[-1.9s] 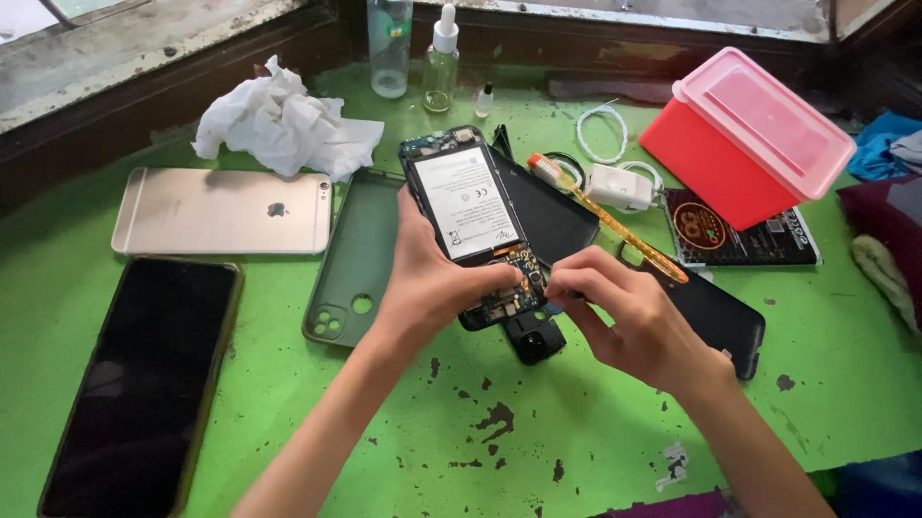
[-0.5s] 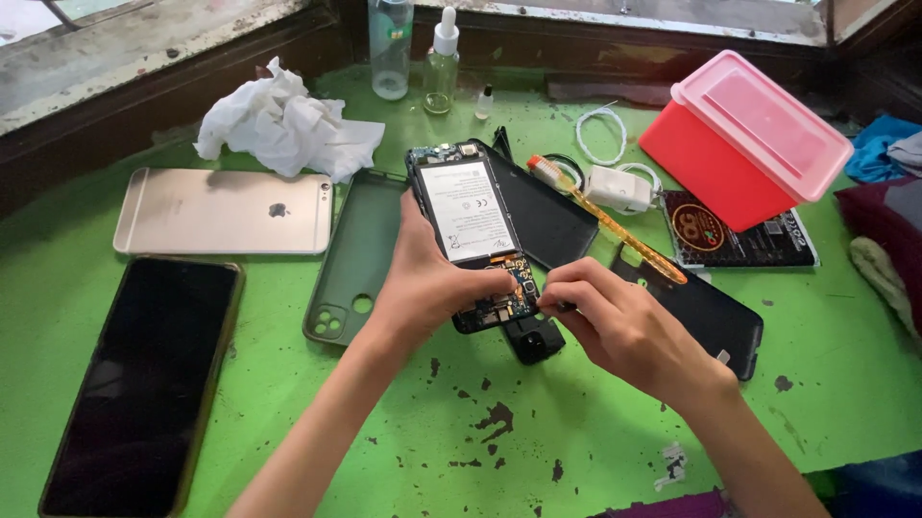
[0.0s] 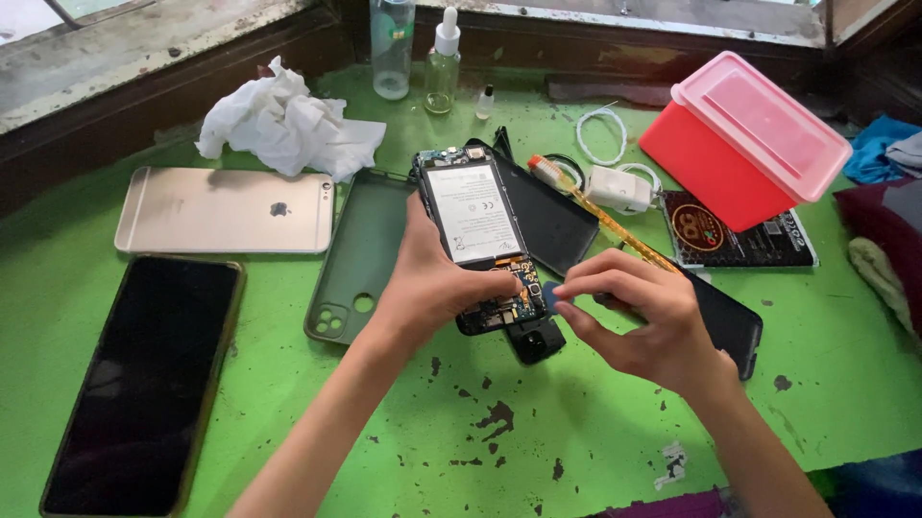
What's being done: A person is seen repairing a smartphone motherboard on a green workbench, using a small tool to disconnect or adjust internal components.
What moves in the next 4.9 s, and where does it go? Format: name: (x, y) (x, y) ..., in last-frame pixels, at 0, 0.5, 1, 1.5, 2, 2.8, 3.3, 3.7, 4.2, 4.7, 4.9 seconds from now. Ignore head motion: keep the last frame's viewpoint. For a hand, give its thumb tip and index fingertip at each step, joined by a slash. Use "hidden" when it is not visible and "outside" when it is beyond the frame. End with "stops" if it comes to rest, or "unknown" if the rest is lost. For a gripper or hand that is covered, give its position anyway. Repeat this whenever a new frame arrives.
opened smartphone with exposed battery and motherboard: (478, 237) (475, 232) (478, 233) (475, 228) (474, 229) (480, 212) (484, 212) (486, 212) (484, 212) (488, 216) (491, 215)
small black screwdriver: (605, 299) (574, 302) (590, 300) (583, 297) (581, 294) (605, 288) (615, 289) (614, 292) (617, 288) (623, 292) (628, 290)
left hand: (510, 284)/(459, 200) (515, 282)/(461, 190) (513, 280)/(456, 187) (513, 280)/(453, 182) (512, 279)/(447, 183) (532, 264)/(448, 163) (537, 283)/(456, 172) (536, 279)/(453, 173) (539, 281)/(455, 173) (542, 286)/(461, 175) (548, 285)/(466, 170)
right hand: (561, 304)/(562, 302) (553, 305)/(548, 304) (558, 300)/(552, 297) (552, 297)/(555, 304) (550, 299)/(550, 300) (557, 300)/(562, 299) (563, 289)/(568, 289) (560, 286)/(567, 288) (564, 286)/(569, 290) (569, 281)/(572, 287) (572, 279)/(576, 284)

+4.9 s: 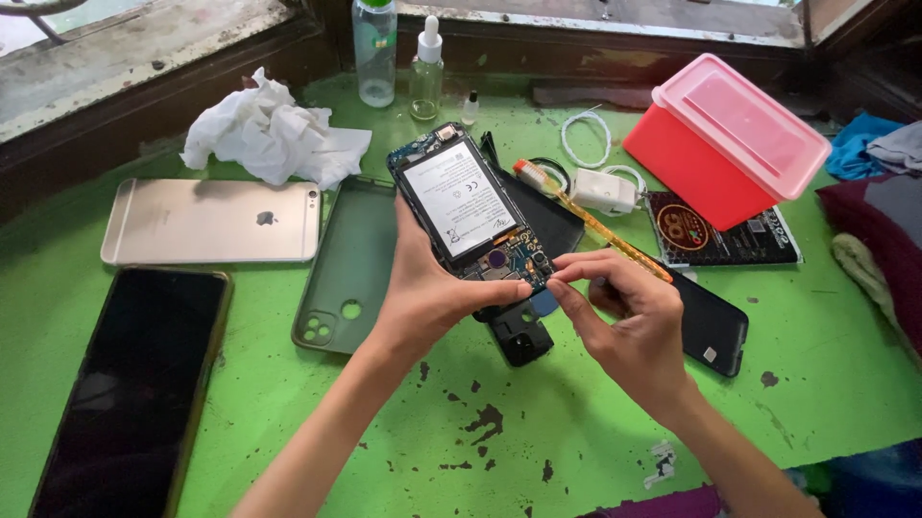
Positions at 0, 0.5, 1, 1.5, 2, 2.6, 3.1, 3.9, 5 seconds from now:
small black screwdriver: (608, 291) (615, 292) (613, 293) hidden hidden hidden hidden (599, 343) hidden
left hand: (528, 288)/(447, 176) (539, 283)/(467, 197) (538, 280)/(475, 204) (532, 297)/(469, 202) (528, 290)/(445, 171) (528, 293)/(440, 167) (532, 293)/(449, 172) (527, 286)/(446, 181) (525, 277)/(446, 185)
right hand: (554, 281)/(557, 285) (561, 279)/(565, 283) (565, 283)/(567, 287) (562, 287)/(568, 288) (554, 285)/(561, 289) (554, 283)/(558, 288) (551, 284)/(558, 290) (554, 317)/(556, 307) (547, 322)/(545, 317)

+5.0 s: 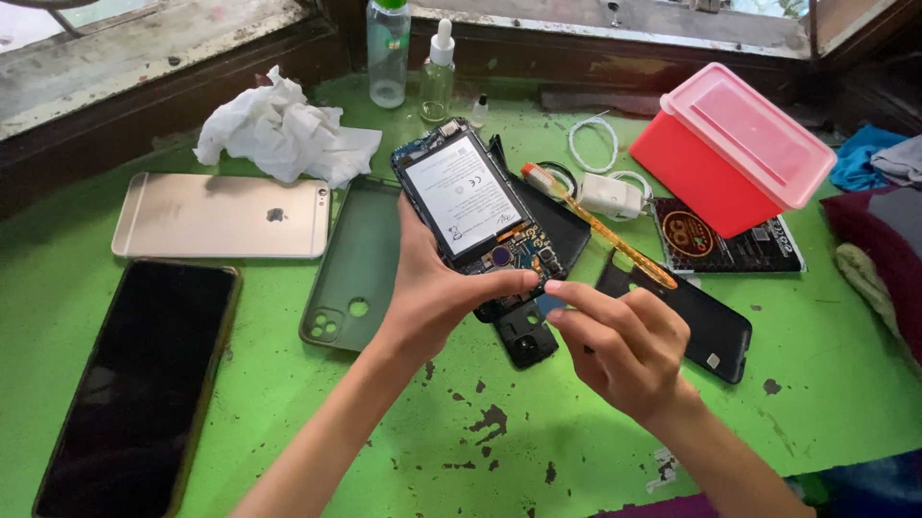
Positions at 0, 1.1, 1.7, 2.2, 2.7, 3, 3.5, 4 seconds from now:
opened smartphone with exposed battery and motherboard: (475, 214) (496, 224) (498, 221) (505, 224) stops
small black screwdriver: hidden (629, 268) (623, 278) (612, 286) (621, 286) (626, 274) stops
left hand: (536, 276)/(459, 184) (548, 300)/(480, 188) (543, 298)/(486, 210) (543, 297)/(490, 212) (546, 296)/(493, 213) (549, 299)/(493, 217) (553, 307)/(492, 219) (553, 306)/(490, 215)
right hand: (556, 322)/(554, 317) (581, 268)/(578, 259) (565, 276)/(567, 272) (564, 279)/(566, 272) (560, 287)/(567, 275) (565, 283)/(569, 272) (568, 282)/(573, 270) (576, 274)/(575, 265)

